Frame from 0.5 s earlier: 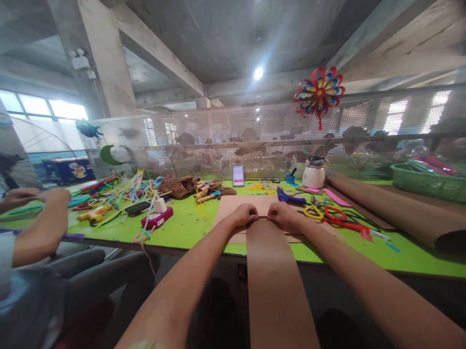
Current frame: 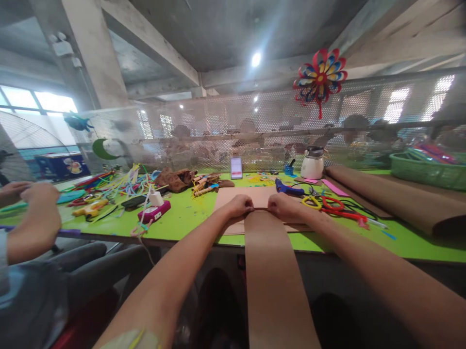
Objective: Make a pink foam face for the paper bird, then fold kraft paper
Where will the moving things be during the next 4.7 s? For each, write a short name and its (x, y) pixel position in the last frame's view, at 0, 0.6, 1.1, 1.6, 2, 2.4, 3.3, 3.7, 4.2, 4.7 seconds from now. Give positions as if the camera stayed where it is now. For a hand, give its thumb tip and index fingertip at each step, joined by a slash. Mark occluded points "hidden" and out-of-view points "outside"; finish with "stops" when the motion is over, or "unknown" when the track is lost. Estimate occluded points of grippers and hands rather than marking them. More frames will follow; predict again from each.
long kraft paper strip: (275, 279) (279, 281) (281, 281) (286, 278) (285, 278) (285, 272) (276, 273) (284, 272) stops
left hand: (253, 210)/(252, 210) (248, 210)/(248, 212) (250, 213)/(247, 215) (252, 214)/(249, 214) (253, 207)/(252, 210) (263, 203)/(254, 209) (266, 205)/(260, 205) (269, 206)/(258, 217) (268, 206)/(260, 215) (265, 205)/(265, 208)

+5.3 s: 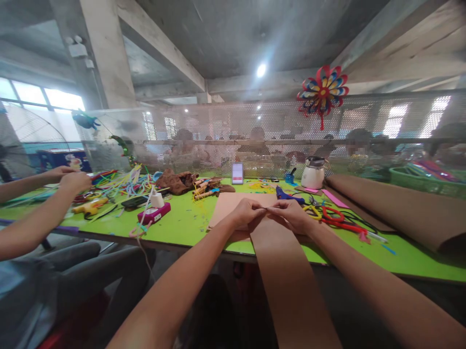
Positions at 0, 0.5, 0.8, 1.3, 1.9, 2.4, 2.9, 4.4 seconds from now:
long kraft paper strip: (290, 279) (287, 280) (286, 280) (286, 281) (287, 282) (293, 282) (308, 278) (286, 284)
right hand: (270, 210)/(271, 213) (270, 211)/(274, 213) (270, 211)/(273, 212) (272, 208)/(271, 213) (271, 209)/(274, 216) (272, 209)/(276, 215) (275, 206)/(273, 210) (261, 215)/(260, 218)

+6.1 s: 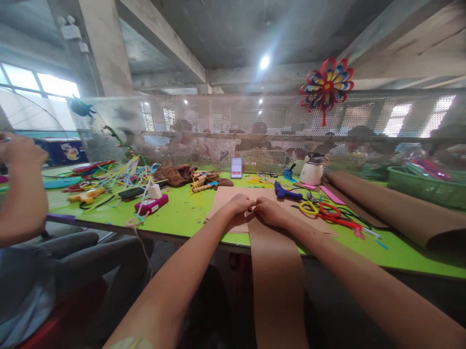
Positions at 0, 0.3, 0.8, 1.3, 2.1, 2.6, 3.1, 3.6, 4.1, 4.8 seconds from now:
long kraft paper strip: (277, 278) (277, 276) (278, 273) (281, 272) (273, 267) (274, 269) (281, 267) (287, 263) (282, 248) (283, 245)
left hand: (256, 209)/(253, 212) (253, 208)/(252, 211) (261, 205)/(257, 212) (261, 209)/(260, 214) (255, 202)/(250, 209) (263, 203)/(250, 211) (261, 202)/(257, 208) (260, 200)/(253, 207) (259, 200)/(247, 205) (263, 203)/(251, 208)
right hand: (258, 212)/(253, 215) (262, 203)/(258, 206) (263, 203)/(270, 210) (263, 206)/(269, 214) (269, 203)/(278, 209) (266, 208)/(263, 203) (259, 205)/(255, 205) (261, 201)/(259, 202) (274, 194)/(268, 194) (265, 199)/(266, 200)

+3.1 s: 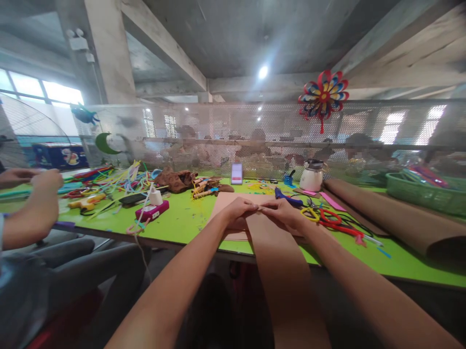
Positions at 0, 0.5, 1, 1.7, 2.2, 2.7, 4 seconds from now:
long kraft paper strip: (284, 275) (290, 272) (285, 256) (286, 253) (291, 256) (287, 254) (274, 256)
left hand: (263, 209)/(258, 215) (262, 206)/(255, 214) (261, 206)/(249, 211) (265, 209)/(253, 215) (263, 212)/(256, 217) (260, 209)/(248, 214) (259, 206)/(259, 209)
right hand: (262, 211)/(257, 212) (263, 207)/(261, 208) (276, 201)/(270, 200) (267, 205)/(268, 206) (270, 201)/(269, 205) (272, 199)/(271, 208) (274, 207)/(265, 198)

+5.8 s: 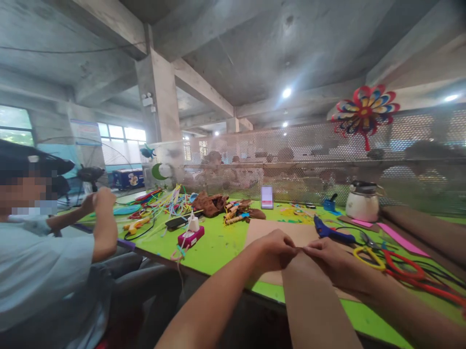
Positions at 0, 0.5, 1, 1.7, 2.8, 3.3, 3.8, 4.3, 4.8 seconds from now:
long kraft paper strip: (315, 302) (299, 260) (300, 255) (297, 269) (300, 262) (294, 267) (307, 277) (314, 285) (327, 299)
left hand: (297, 253)/(296, 253) (294, 251)/(294, 258) (292, 250)/(288, 257) (290, 250)/(293, 254) (300, 244)/(295, 245) (298, 235)/(291, 239) (300, 242)/(297, 247) (294, 244)/(294, 248) (294, 243)/(292, 249)

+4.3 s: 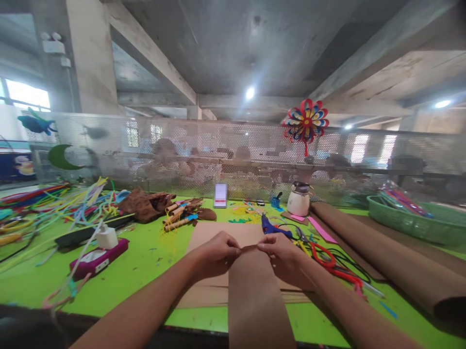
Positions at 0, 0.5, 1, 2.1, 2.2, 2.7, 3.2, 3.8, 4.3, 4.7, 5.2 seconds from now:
long kraft paper strip: (256, 301) (267, 315) (265, 329) (263, 342) (262, 342) (258, 335) (252, 310) (256, 297) (259, 292) (262, 290) (267, 294)
left hand: (240, 255)/(240, 260) (240, 254)/(238, 260) (241, 258)/(241, 261) (231, 266)/(238, 264) (231, 266)/(238, 265) (237, 263)/(236, 263) (246, 251)/(241, 260) (253, 251)/(248, 260) (254, 257)/(252, 262) (251, 258)/(248, 266) (250, 253)/(242, 265)
right hand: (257, 248)/(260, 248) (259, 251)/(264, 253) (259, 254)/(262, 259) (265, 265)/(263, 266) (265, 265)/(263, 267) (261, 271)/(261, 270) (267, 267)/(258, 258) (256, 248)/(255, 252) (255, 247)/(260, 257) (253, 251)/(256, 261) (259, 246)/(265, 257)

